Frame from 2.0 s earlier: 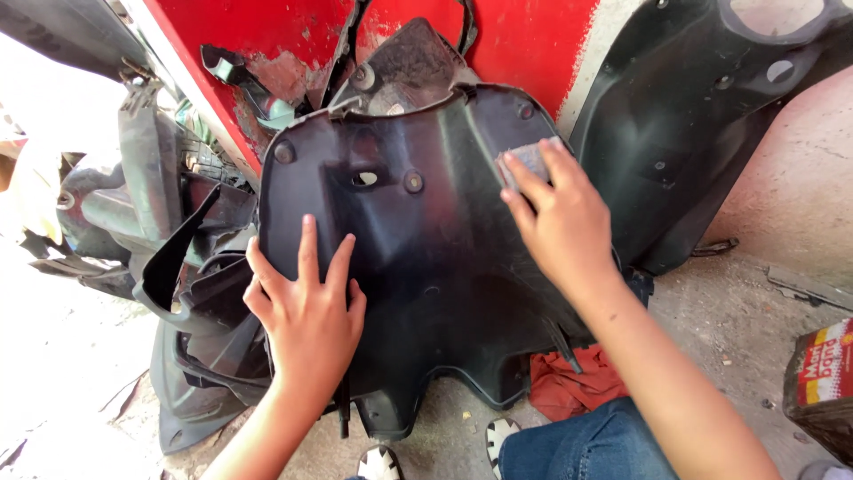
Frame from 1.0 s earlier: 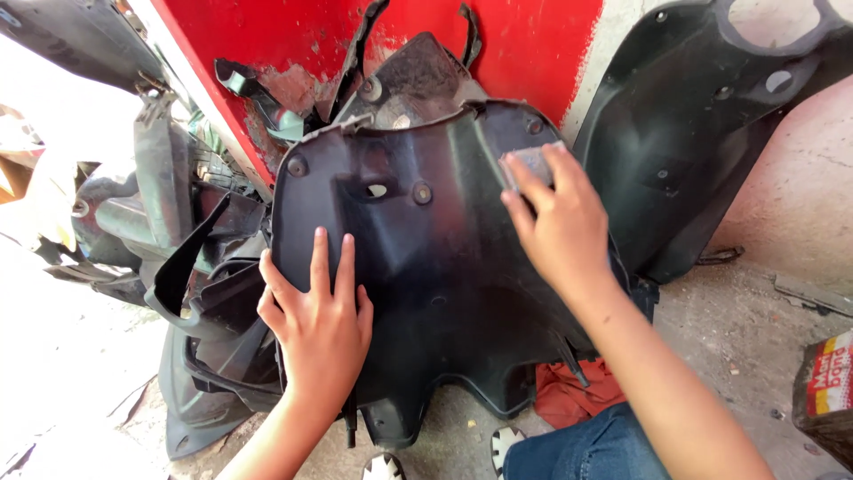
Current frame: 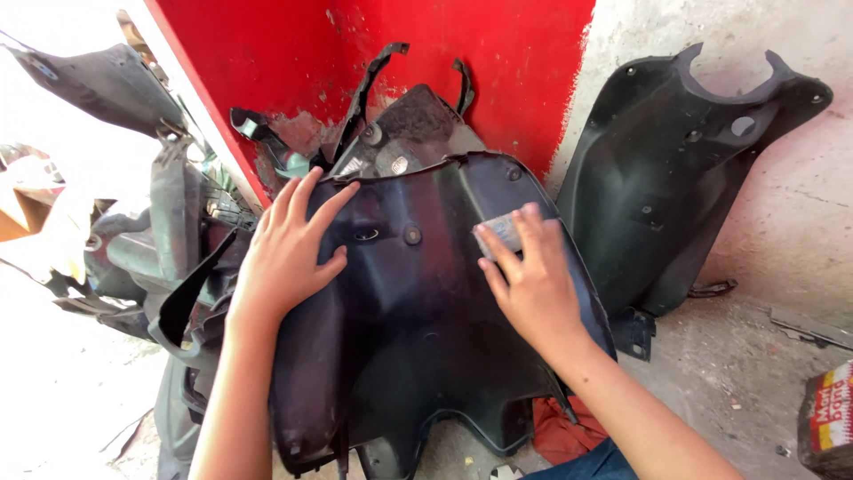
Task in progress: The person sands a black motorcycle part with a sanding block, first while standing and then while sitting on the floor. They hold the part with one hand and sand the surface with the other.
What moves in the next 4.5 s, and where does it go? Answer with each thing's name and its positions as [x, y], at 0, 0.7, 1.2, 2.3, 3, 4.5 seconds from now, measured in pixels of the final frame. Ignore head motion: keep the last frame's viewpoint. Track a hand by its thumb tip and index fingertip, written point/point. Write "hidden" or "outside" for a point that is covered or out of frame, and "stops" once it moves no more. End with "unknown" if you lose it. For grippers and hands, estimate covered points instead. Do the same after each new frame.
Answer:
grey sanding block: [507, 233] [498, 222] [516, 199] [496, 221] [501, 248] [537, 275]
left hand: [344, 252]/[351, 182] [344, 257]/[376, 219] [344, 258]/[372, 220] [344, 258]/[369, 224] [338, 256]/[360, 220] [331, 256]/[342, 209]
right hand: [482, 261]/[481, 228] [482, 246]/[480, 211] [489, 230]/[490, 198] [477, 251]/[471, 216] [482, 281]/[480, 248] [516, 300]/[520, 268]

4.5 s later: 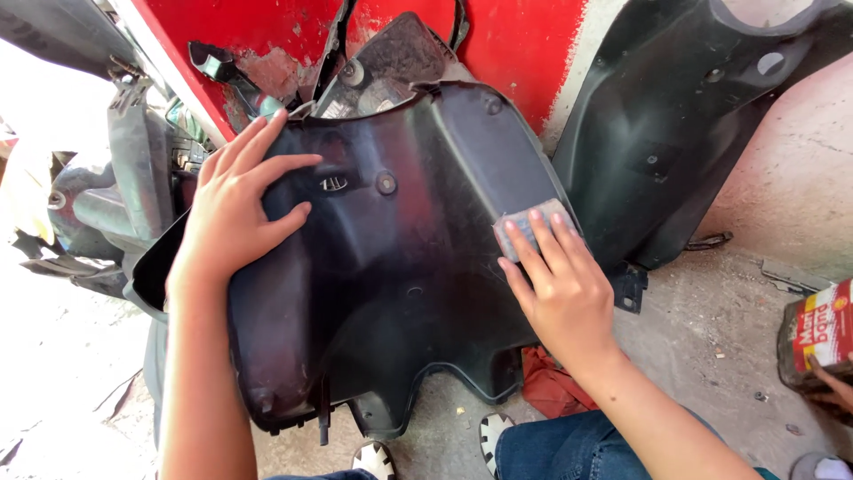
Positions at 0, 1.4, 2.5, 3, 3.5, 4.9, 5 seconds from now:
grey sanding block: [532, 231] [537, 242] [536, 248] [526, 253] [499, 249] [537, 206] [509, 223]
left hand: [304, 213]/[313, 159] [302, 205]/[304, 157] [303, 215]/[288, 143] [304, 215]/[289, 144] [305, 213]/[289, 143] [350, 226]/[289, 126] [350, 227]/[284, 128]
right hand: [508, 258]/[513, 223] [507, 283]/[518, 248] [512, 278]/[528, 243] [508, 282]/[514, 250] [499, 283]/[483, 254] [519, 235]/[514, 206] [511, 249]/[498, 226]

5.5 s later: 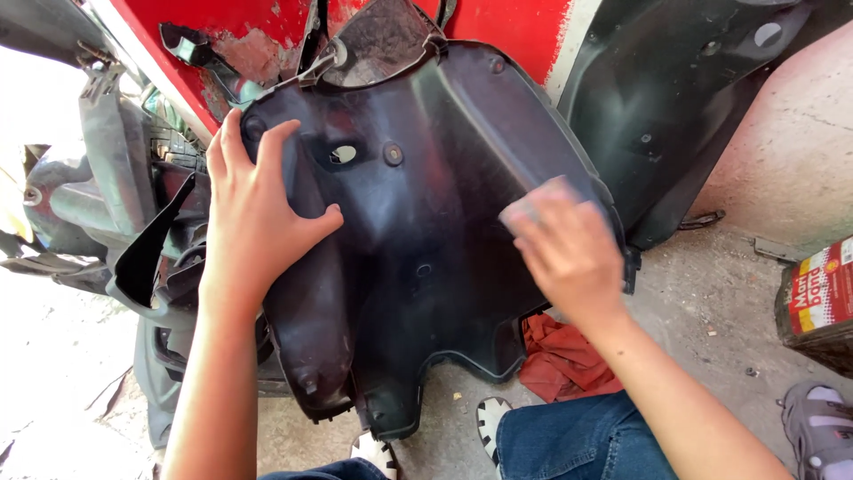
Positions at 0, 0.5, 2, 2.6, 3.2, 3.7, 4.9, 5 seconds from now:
black plastic motorcycle leg shield panel: [420, 229] [414, 231] [425, 234] [436, 236] [441, 240] [450, 243] [464, 251] [465, 251]
grey sanding block: [538, 207] [551, 216] [548, 204] [548, 168] [516, 191] [547, 144] [509, 131] [515, 125]
left hand: [335, 211]/[290, 123] [323, 212]/[288, 128] [344, 228]/[352, 182] [357, 231]/[365, 181] [360, 237]/[374, 180] [372, 243]/[393, 188] [389, 256]/[416, 200] [391, 255]/[418, 197]
right hand: [520, 248]/[509, 219] [530, 247]/[528, 219] [530, 236]/[531, 208] [523, 220]/[514, 191] [507, 229]/[493, 203] [519, 196]/[512, 165] [498, 167]/[495, 138] [498, 174]/[487, 148]

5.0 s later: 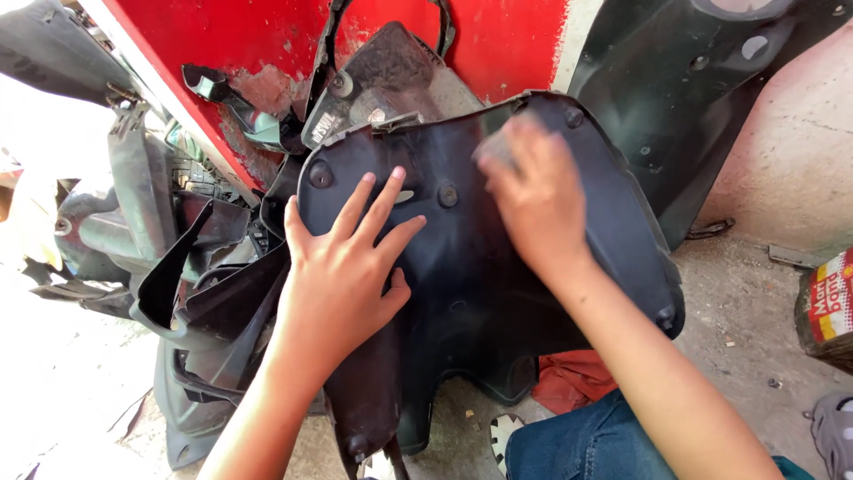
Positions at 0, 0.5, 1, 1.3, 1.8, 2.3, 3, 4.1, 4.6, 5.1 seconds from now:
black plastic motorcycle leg shield panel: [462, 267] [459, 267] [444, 260] [444, 261] [448, 263] [457, 266] [462, 269] [449, 265] [450, 267] [441, 264]
grey sanding block: [508, 145] [535, 151] [513, 198] [504, 203] [520, 173] [490, 170] [488, 164] [523, 173] [489, 208] [507, 199]
left hand: [393, 274]/[416, 218] [396, 272]/[390, 182] [374, 266]/[367, 198] [383, 270]/[384, 200] [385, 271]/[379, 202] [398, 282]/[405, 212] [401, 285]/[412, 218] [386, 274]/[368, 188] [386, 274]/[368, 189] [372, 266]/[351, 189]
right hand: [494, 191]/[482, 168] [510, 191]/[508, 164] [507, 225]/[495, 207] [506, 230]/[493, 210] [500, 211]/[489, 190] [492, 194]/[483, 173] [484, 202]/[469, 175] [503, 215]/[490, 190] [490, 237]/[475, 213] [496, 245]/[481, 219]

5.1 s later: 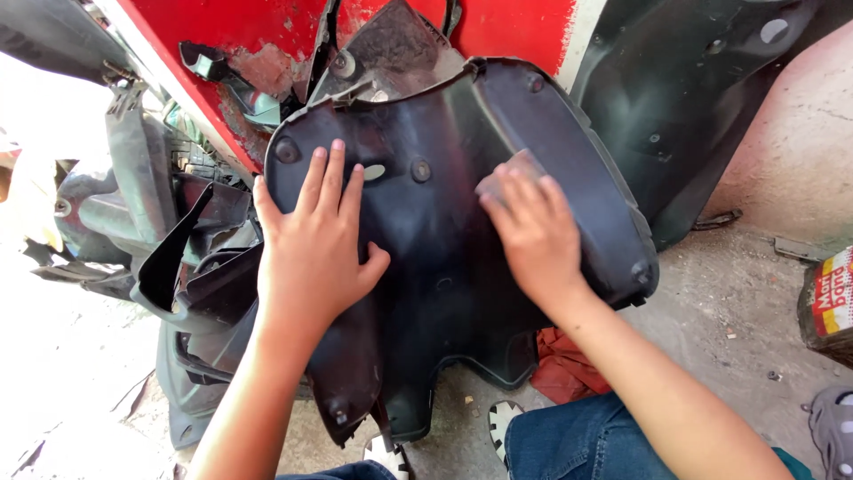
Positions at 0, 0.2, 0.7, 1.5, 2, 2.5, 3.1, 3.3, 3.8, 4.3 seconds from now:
grey sanding block: [513, 179] [495, 200] [520, 182] [527, 182] [514, 199] [514, 209] [513, 221] [532, 194] [545, 204] [574, 188]
left hand: [373, 246]/[353, 166] [372, 242]/[351, 165] [368, 241]/[350, 165] [371, 237]/[357, 160] [368, 234]/[354, 159] [360, 236]/[355, 161] stops
right hand: [500, 226]/[486, 200] [494, 235]/[481, 211] [505, 232]/[493, 210] [511, 215]/[507, 187] [504, 227]/[505, 193] [511, 241]/[497, 216] [513, 241]/[503, 219] [515, 225]/[505, 203] [532, 231]/[526, 212] [543, 227]/[540, 207]

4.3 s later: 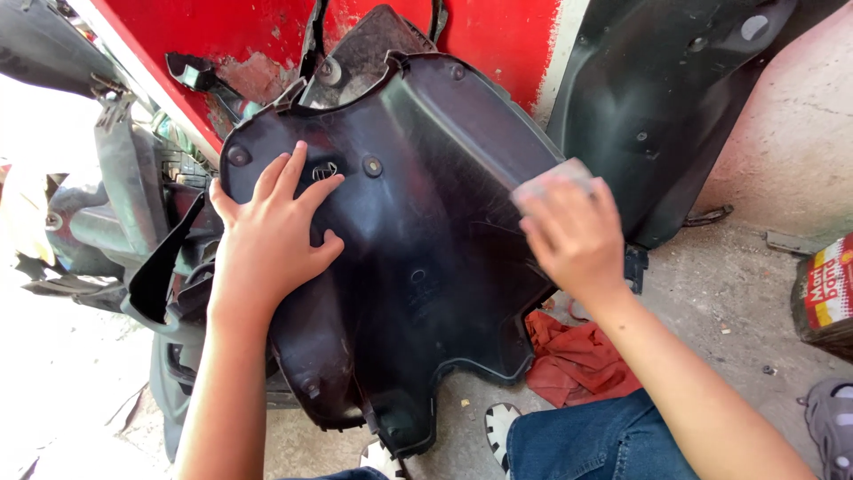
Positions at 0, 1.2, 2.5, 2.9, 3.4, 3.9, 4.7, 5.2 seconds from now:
grey sanding block: [550, 188] [529, 203] [528, 217] [536, 208] [527, 200] [508, 207] [490, 217] [509, 182]
left hand: [334, 240]/[335, 178] [322, 237]/[328, 180] [342, 261]/[241, 162] [334, 261]/[219, 157] [343, 233]/[238, 145] [346, 250]/[292, 152] [357, 257]/[335, 176] [363, 261]/[345, 185]
right hand: [521, 228]/[518, 207] [512, 238]/[506, 203] [517, 236]/[509, 218] [522, 235]/[519, 211] [511, 230]/[513, 201] [505, 237]/[498, 200] [495, 244]/[478, 215] [503, 224]/[484, 192]

